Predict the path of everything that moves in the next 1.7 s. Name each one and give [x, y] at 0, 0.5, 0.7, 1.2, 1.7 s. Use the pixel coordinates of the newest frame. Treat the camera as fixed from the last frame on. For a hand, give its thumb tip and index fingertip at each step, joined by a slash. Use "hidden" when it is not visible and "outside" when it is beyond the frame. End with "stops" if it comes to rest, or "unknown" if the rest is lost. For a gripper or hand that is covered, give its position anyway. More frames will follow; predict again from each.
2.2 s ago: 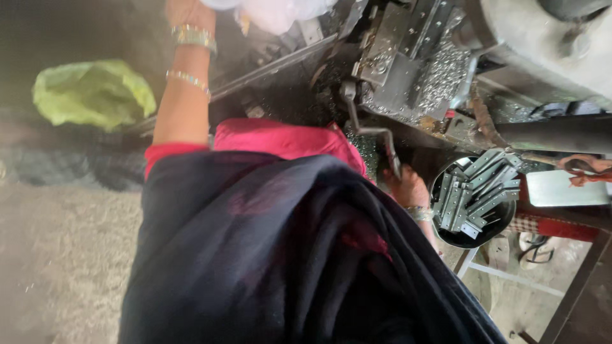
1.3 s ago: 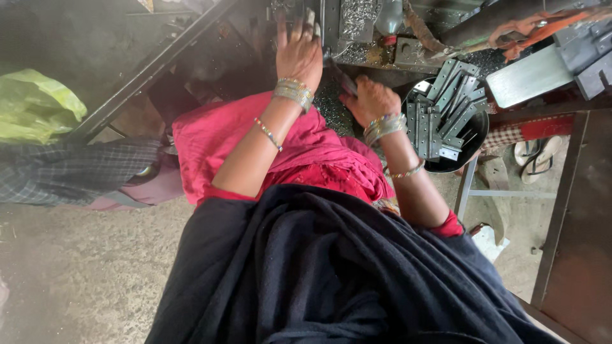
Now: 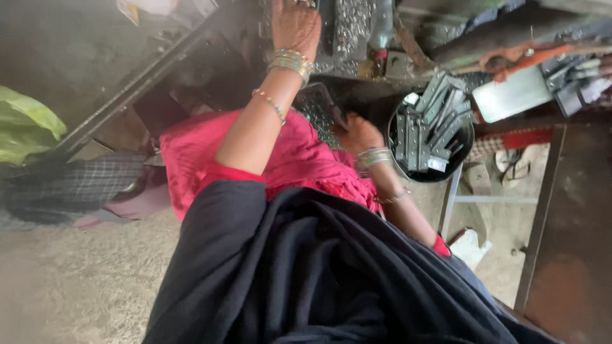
right hand: [333, 127]/[349, 123] [337, 115]/[355, 109] [348, 91]/[357, 83] [334, 106]/[347, 101] [331, 130]/[347, 128]

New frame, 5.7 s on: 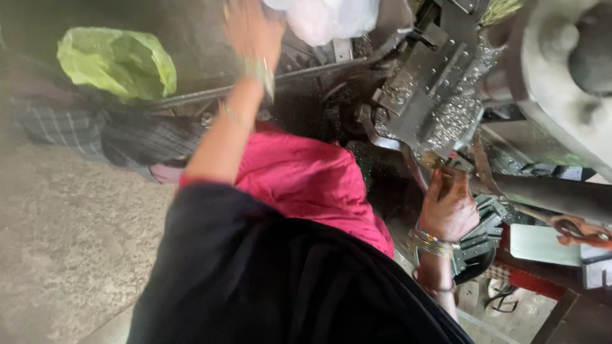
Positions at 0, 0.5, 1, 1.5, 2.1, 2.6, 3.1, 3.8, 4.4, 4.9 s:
bent metal lever handle: [407, 156] [409, 156] [403, 158] [396, 164] [389, 158] [389, 156] [383, 162] [383, 162] [387, 162] [379, 156]
flat metal hinge plate: hidden hidden [228, 54] [394, 104] [401, 93] [405, 86] hidden hidden hidden hidden
right hand: [435, 172]/[444, 171] [433, 177]/[444, 184] [408, 178]/[425, 177] [386, 182]/[406, 174] [381, 181]/[399, 178] [383, 183]/[400, 185] [381, 181]/[397, 182] [375, 183]/[393, 183] [381, 179]/[399, 179] [371, 186]/[385, 190]

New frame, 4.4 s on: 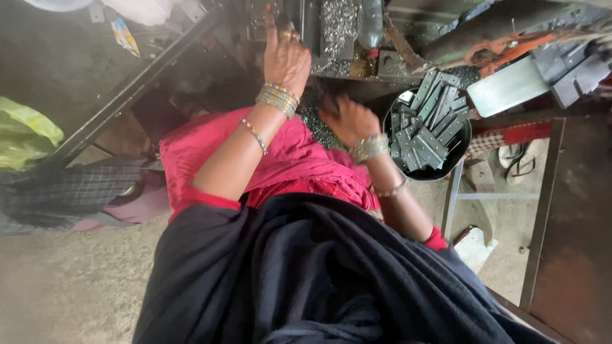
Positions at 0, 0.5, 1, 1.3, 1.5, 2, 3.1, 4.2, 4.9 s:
left hand: [298, 48]/[293, 51] [294, 31]/[290, 18] [293, 7]/[289, 9] outside/[296, 3] outside [295, 1]/[290, 0] outside [290, 38]/[282, 34] [287, 45]/[286, 34]
right hand: [324, 114]/[344, 105] [324, 126]/[340, 123] [326, 120]/[345, 109] [320, 125]/[335, 120] [325, 123]/[341, 115] [322, 129]/[336, 123] [320, 126]/[336, 121] [322, 129]/[339, 124] [322, 113]/[338, 97]

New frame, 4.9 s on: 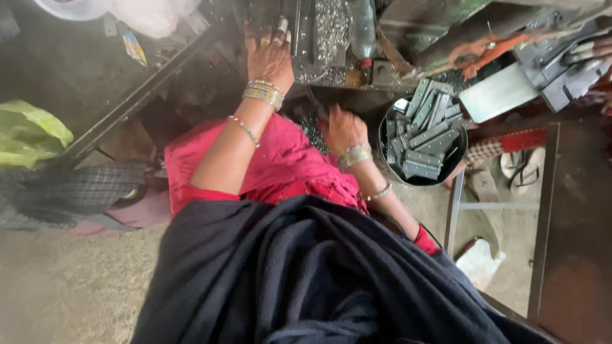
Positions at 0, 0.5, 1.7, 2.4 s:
left hand: [286, 57]/[286, 47] [313, 38]/[315, 24] [297, 57]/[294, 48] [300, 58]/[296, 59]
right hand: [320, 120]/[335, 105] [329, 82]/[337, 79] [324, 130]/[338, 125] [325, 136]/[340, 128]

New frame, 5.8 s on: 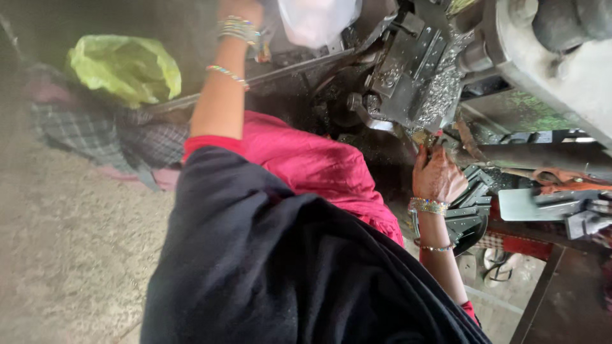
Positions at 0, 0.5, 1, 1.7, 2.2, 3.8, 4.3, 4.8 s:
bent metal lever handle: [404, 136] [398, 130] [397, 131] [395, 149] [375, 152] [371, 156] [371, 155] [379, 144]
flat metal hinge plate: hidden hidden [178, 20] [382, 90] hidden hidden hidden hidden
right hand: [423, 147]/[433, 156] [416, 145]/[427, 146] [413, 147]/[421, 150] [391, 160]/[406, 154] [371, 173]/[382, 176] [366, 176]/[377, 178] [364, 180]/[374, 180] [380, 162]/[395, 159]

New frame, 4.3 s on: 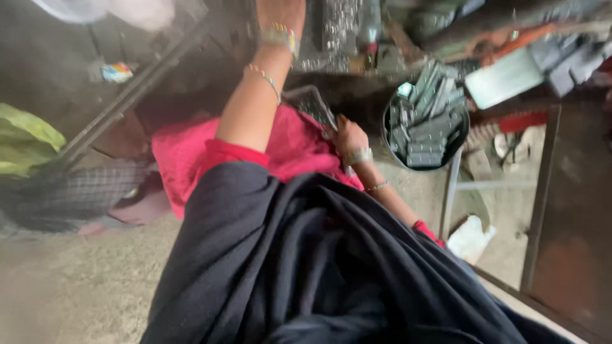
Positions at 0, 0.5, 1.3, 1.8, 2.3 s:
bent metal lever handle: [320, 100] [319, 87] [323, 81] [320, 98] [323, 95]
right hand: [324, 129]/[336, 124] [328, 105]/[344, 95] [331, 85]/[345, 76] [323, 124]/[336, 121] [327, 114]/[343, 107]

